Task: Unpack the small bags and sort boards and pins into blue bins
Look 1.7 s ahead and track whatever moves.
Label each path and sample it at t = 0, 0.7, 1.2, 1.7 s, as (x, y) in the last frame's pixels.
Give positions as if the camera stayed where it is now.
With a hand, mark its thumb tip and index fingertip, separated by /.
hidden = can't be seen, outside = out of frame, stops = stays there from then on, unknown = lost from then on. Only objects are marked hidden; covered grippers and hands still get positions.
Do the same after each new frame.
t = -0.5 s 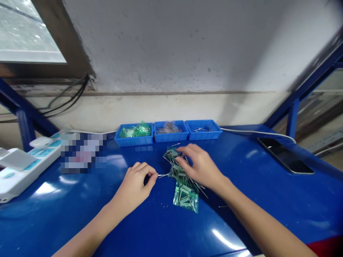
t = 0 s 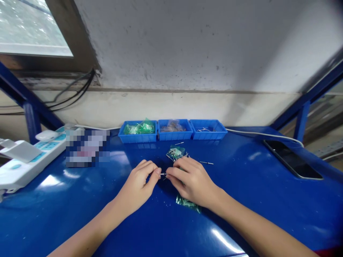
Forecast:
thin metal pin: (163, 173) (165, 173) (166, 172) (210, 122)
left hand: (160, 169)/(157, 180) (160, 173)/(161, 174) (159, 173)/(161, 174) (170, 176)/(168, 174)
right hand: (170, 176)/(167, 174) (171, 175)/(169, 174) (172, 175)/(171, 175) (212, 131)/(213, 135)

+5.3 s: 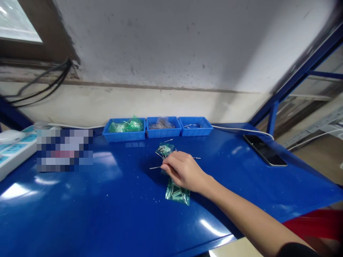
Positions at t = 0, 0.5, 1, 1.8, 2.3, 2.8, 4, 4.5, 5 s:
small green plastic bag: (178, 193) (178, 193) (178, 193) (178, 193) (178, 192) (151, 174) (150, 159) (150, 161) (146, 158)
pile of metal pins: (180, 170) (180, 170) (180, 170) (180, 170) (180, 170) (168, 165) (159, 173) stops
thin metal pin: (156, 168) (154, 169) (159, 161) (157, 168) hidden hidden hidden hidden hidden
right hand: (162, 167)/(164, 169) (161, 168)/(164, 170) (167, 157)/(171, 169) (165, 166)/(166, 166) (199, 158)/(198, 140) (170, 172)/(168, 139) (166, 164)/(163, 165) (160, 162)/(153, 168) (161, 170)/(147, 165)

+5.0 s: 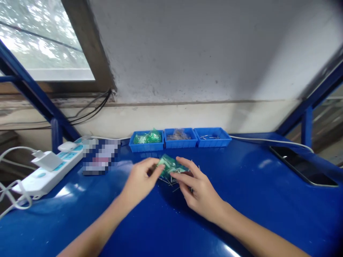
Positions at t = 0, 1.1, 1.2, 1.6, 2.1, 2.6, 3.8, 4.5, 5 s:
small green plastic bag: hidden (164, 163) (158, 163) (174, 183) (179, 171) (176, 167) (150, 137) hidden hidden
small green plastic bag: hidden (180, 173) (181, 171) hidden hidden hidden (183, 169) (177, 168) (175, 168)
left hand: (160, 161)/(162, 164) (161, 166)/(165, 156) (158, 165)/(159, 156) (168, 178)/(175, 184) (169, 166)/(175, 170) (175, 176)/(178, 179) (153, 140)/(152, 141) (179, 173)/(177, 162) (175, 171)/(174, 164)
right hand: (182, 179)/(169, 173) (189, 168)/(183, 168) (191, 168)/(185, 169) (183, 170)/(182, 171) (187, 178)/(176, 173) (183, 172)/(175, 170) (182, 178)/(176, 171) (185, 170)/(182, 163) (182, 172)/(182, 169)

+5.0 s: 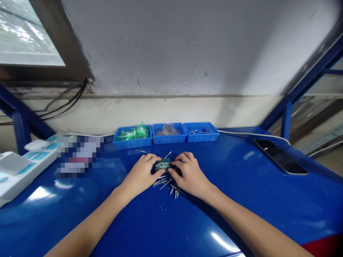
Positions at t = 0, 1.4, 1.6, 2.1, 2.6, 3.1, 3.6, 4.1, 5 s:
small green plastic bag: (163, 166) (163, 164) (159, 168) (116, 135) hidden hidden hidden hidden hidden
pile of metal pins: (169, 183) (169, 183) (169, 183) (169, 183) (170, 184) (168, 184) (159, 181) (160, 184) (160, 184)
thin metal pin: hidden hidden hidden hidden hidden hidden hidden (159, 174) (201, 128)
left hand: (163, 169)/(163, 161) (157, 167)/(163, 169) (157, 165)/(160, 166) (116, 137)/(119, 134) (139, 150)/(141, 142) (165, 184)/(167, 161) (149, 173)/(152, 173) (152, 169)/(152, 175) (147, 179)/(149, 177)
right hand: (170, 169)/(170, 167) (172, 168)/(166, 167) (174, 172)/(161, 169) (166, 175)/(161, 168) (172, 164)/(170, 157) (168, 210)/(163, 160) (162, 195)/(159, 174) (165, 176)/(162, 174) (198, 137)/(202, 134)

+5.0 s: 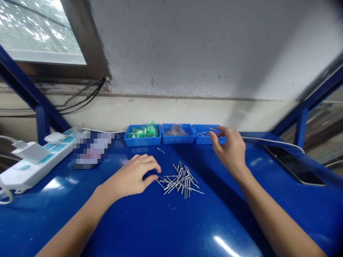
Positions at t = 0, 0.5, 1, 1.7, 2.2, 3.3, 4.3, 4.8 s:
thin metal pin: (160, 183) (164, 177) (172, 175) hidden hidden hidden hidden hidden
thin metal pin: hidden hidden hidden (164, 184) (171, 179) hidden hidden hidden
thin metal pin: hidden hidden hidden (170, 176) hidden (167, 180) (173, 175) (207, 128)
left hand: (158, 177)/(160, 176) (157, 172)/(156, 183) (167, 174)/(168, 177) (159, 183)/(157, 186) (167, 177)/(166, 183) (160, 177)/(160, 182) (166, 174)/(166, 182) (157, 155)/(159, 151)
right hand: (211, 139)/(214, 136) (170, 185)/(168, 177) (176, 175)/(176, 177) (206, 145)/(210, 138) (177, 180)/(174, 179) (181, 170)/(179, 163) (176, 181)/(176, 176) (211, 138)/(216, 131)

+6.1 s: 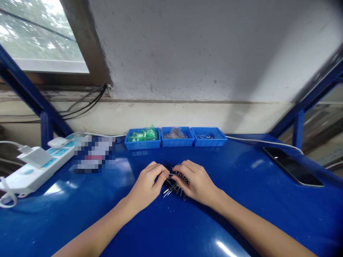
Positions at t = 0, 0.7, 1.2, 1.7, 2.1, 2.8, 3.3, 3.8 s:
thin metal pin: hidden (169, 173) (173, 172) (171, 176) (218, 140) hidden hidden hidden
thin metal pin: hidden hidden hidden hidden hidden (170, 175) (173, 173) (210, 131)
left hand: (167, 170)/(166, 179) (162, 172)/(163, 177) (167, 172)/(169, 174) (166, 172)/(166, 181) (166, 178)/(167, 178) (163, 170)/(167, 173) (165, 171)/(166, 176) (171, 184)/(172, 184)
right hand: (175, 177)/(174, 174) (182, 168)/(180, 159) (178, 174)/(177, 176) (178, 178)/(176, 177) (214, 142)/(220, 139) (177, 177)/(175, 175) (176, 177)/(175, 171) (212, 139)/(217, 131)

